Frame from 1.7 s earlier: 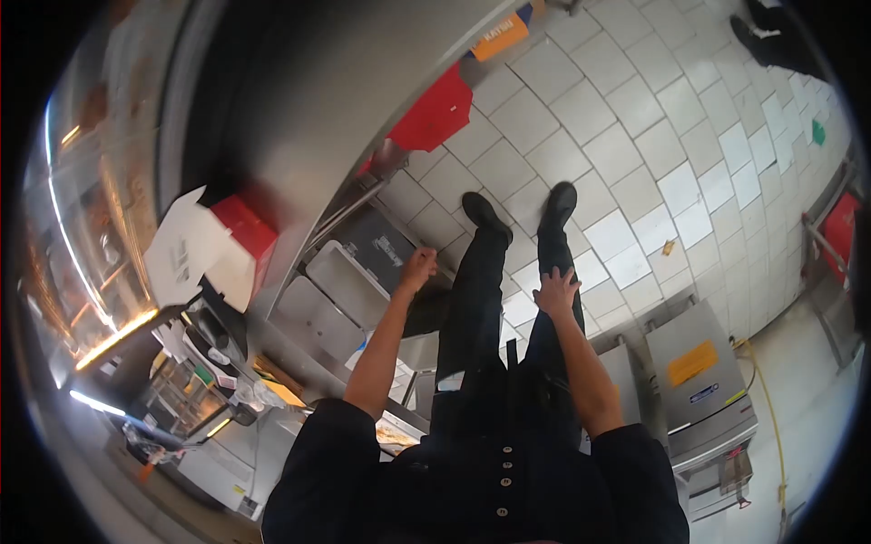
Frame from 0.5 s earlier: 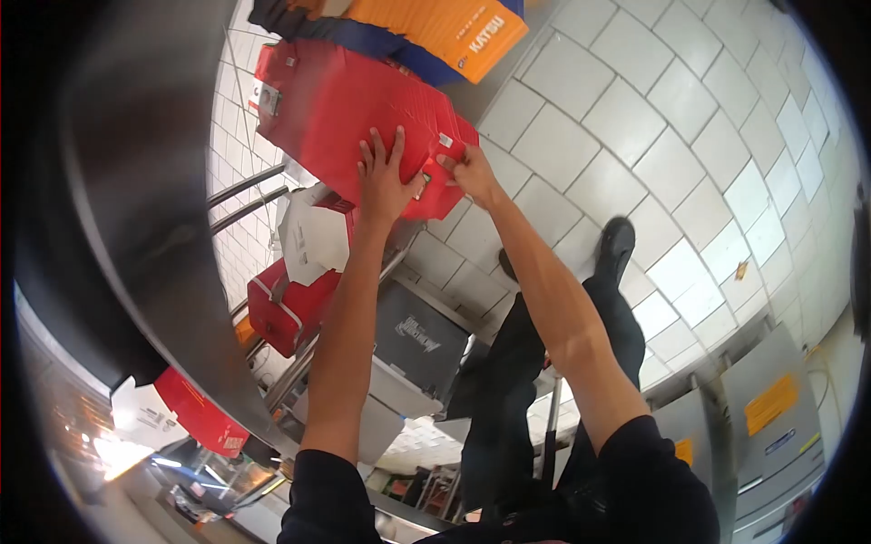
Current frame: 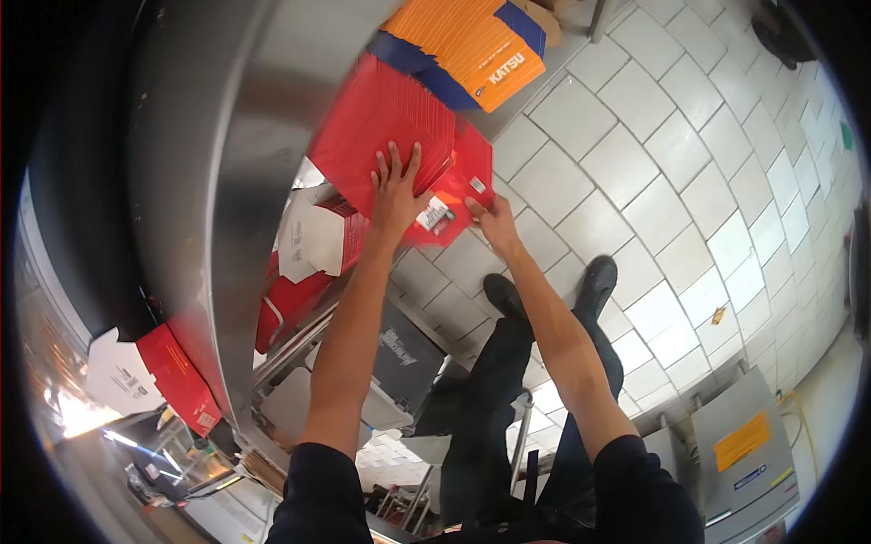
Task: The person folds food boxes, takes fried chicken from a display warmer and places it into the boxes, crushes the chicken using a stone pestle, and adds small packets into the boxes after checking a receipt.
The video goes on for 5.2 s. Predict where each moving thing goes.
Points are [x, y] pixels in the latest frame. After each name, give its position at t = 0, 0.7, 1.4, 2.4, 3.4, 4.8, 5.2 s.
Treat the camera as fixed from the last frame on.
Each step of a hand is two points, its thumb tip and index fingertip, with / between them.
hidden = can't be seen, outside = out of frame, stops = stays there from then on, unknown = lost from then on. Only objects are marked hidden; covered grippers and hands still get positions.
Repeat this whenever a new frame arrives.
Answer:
red and white food box: [460, 188] [344, 502] hidden hidden hidden hidden hidden
red and white food box: [467, 180] outside hidden hidden hidden hidden hidden
left hand: [431, 193]/[417, 144] [393, 538]/[431, 510] unknown
right hand: [469, 197]/[466, 195] outside unknown

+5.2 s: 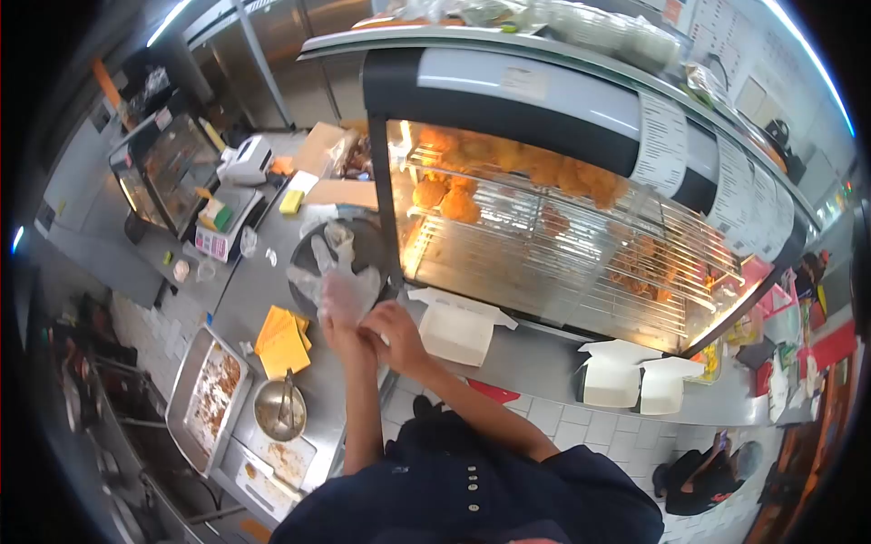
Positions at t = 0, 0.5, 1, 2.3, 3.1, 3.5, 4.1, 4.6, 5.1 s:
sliding glass warmer door: [646, 279] [646, 279] [646, 279] [646, 279] [646, 279] [638, 280] [554, 245] stops
left hand: [331, 303]/[333, 286] [327, 306]/[370, 288] [397, 261]/[404, 246] [526, 282]/[522, 284] [507, 349]/[504, 326] [668, 372]/[672, 360] [687, 306]/[667, 281] [687, 314]/[672, 284] [694, 321]/[685, 286]
right hand: [368, 329]/[365, 317] [390, 371]/[389, 367] [481, 273]/[497, 240] [569, 307]/[622, 298] [660, 330]/[683, 334] [635, 316]/[669, 321] [605, 434]/[596, 420] [642, 430]/[639, 421] [645, 426]/[641, 420]

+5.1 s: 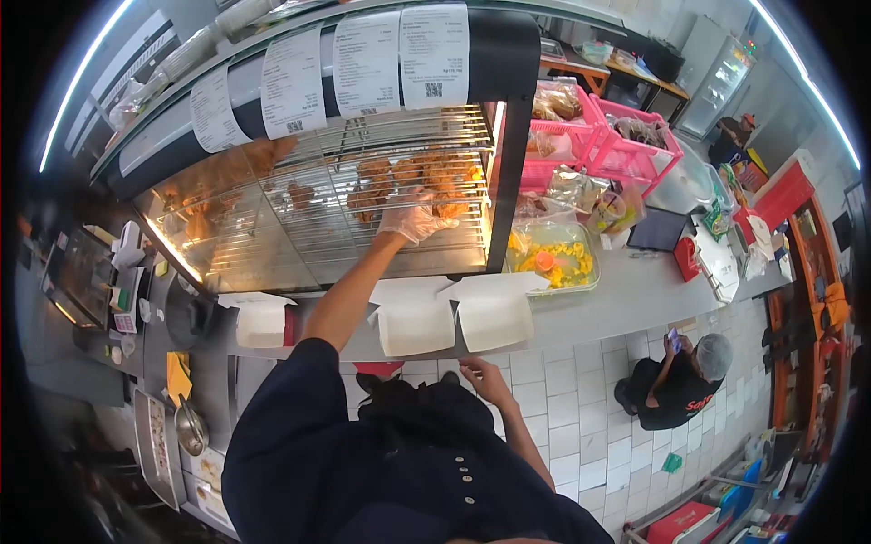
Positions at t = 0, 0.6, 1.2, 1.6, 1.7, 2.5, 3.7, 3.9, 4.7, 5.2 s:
fried chicken piece: [445, 207] [469, 277] [513, 309] [515, 319] stops
fried chicken piece: [427, 207] [447, 317] [437, 326] [432, 330] [421, 323] [439, 321] stops
dark stone pestle: hidden hidden hidden hidden hidden hidden [189, 316] [194, 313] [320, 375] [391, 385]
left hand: [456, 228]/[437, 193] [456, 270]/[479, 293] [525, 314]/[512, 326] [428, 294]/[443, 313] [408, 294]/[426, 309] [436, 317]/[421, 313] [221, 424]/[233, 424] [219, 431]/[227, 431] [249, 366]/[255, 370] [295, 359]/[304, 355]
right hand: [463, 368]/[462, 362] [510, 344]/[509, 340] [532, 329]/[542, 320] [535, 331]/[538, 327] [532, 332]/[537, 328] [533, 335]/[538, 331] [181, 332]/[188, 313] [185, 327]/[193, 305] [287, 386]/[300, 382] [382, 388]/[383, 388]

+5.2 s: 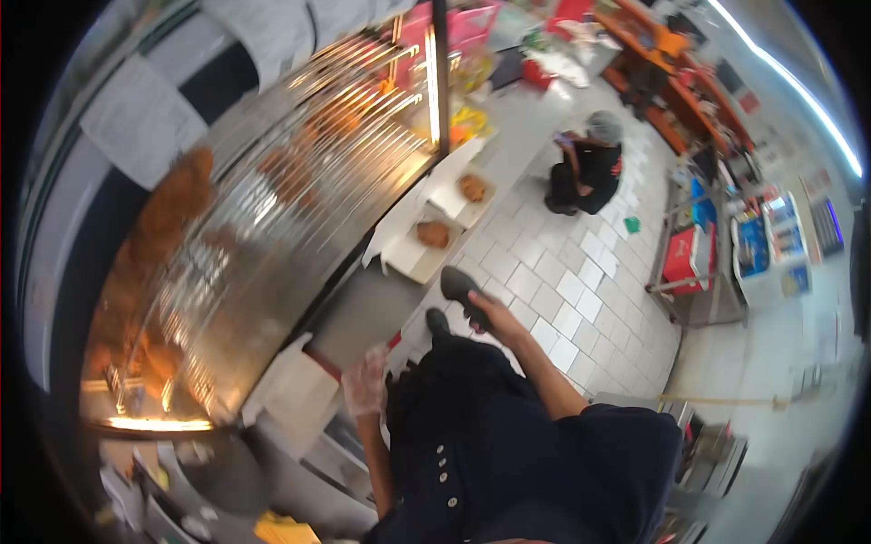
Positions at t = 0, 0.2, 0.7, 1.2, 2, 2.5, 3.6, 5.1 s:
dark stone pestle: [464, 294] [466, 268] [478, 225] [434, 221] [431, 208] [435, 213] [485, 224] [473, 187]
left hand: [382, 361]/[382, 351] [405, 313]/[401, 302] [432, 228]/[422, 227] [409, 252]/[398, 238] [403, 265]/[393, 246] [399, 267]/[390, 247] [434, 251]/[435, 241] [417, 251]/[401, 243]
right hand: [473, 292]/[465, 300] [479, 258]/[471, 274] [482, 220]/[480, 224] [438, 226]/[432, 211] [431, 210]/[424, 191] [436, 221]/[434, 208] [488, 215]/[481, 208] [469, 175]/[465, 167]

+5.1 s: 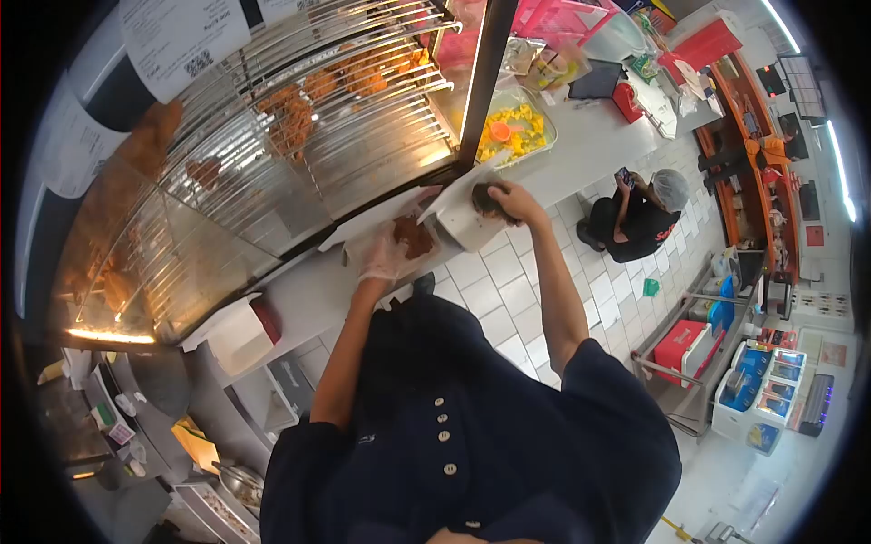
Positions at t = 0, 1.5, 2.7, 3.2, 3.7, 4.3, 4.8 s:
fried chicken piece: [490, 199] [490, 199] [518, 209] [508, 201] [502, 195] stops
dark stone pestle: [491, 201] [542, 210] [552, 274] [562, 263] [558, 262] [549, 220] [552, 224]
left hand: [403, 242]/[393, 225] [498, 223]/[491, 200] [519, 214]/[514, 199] [506, 215]/[508, 198] [493, 224]/[489, 219] [417, 246]/[405, 239] [428, 244]/[423, 218]
right hand: [492, 187]/[495, 174] [549, 203]/[543, 193] [565, 267]/[556, 258] [574, 260]/[565, 251] [571, 256]/[561, 248] [558, 213]/[549, 202] [557, 221]/[550, 210]

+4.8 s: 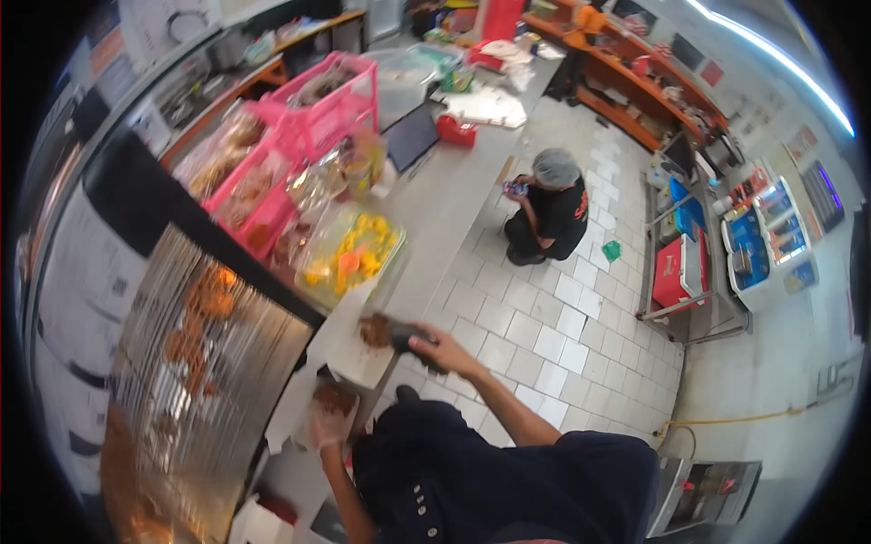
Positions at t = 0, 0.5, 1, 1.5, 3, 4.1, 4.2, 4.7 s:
dark stone pestle: [414, 341] [412, 313] [426, 352] [443, 378] [473, 305] [444, 379] stops
left hand: [346, 406]/[328, 389] [367, 370]/[362, 365] [396, 335]/[385, 315] [381, 331]/[378, 327] [336, 399]/[325, 397] [350, 394]/[332, 385] [348, 394]/[332, 386] [346, 402]/[324, 393]
right hand: [412, 340]/[408, 326] [408, 322]/[413, 295] [422, 359]/[425, 334] [438, 387]/[441, 364] [466, 325]/[506, 279] [447, 383]/[445, 365] [449, 382]/[447, 364] [444, 390]/[447, 363]

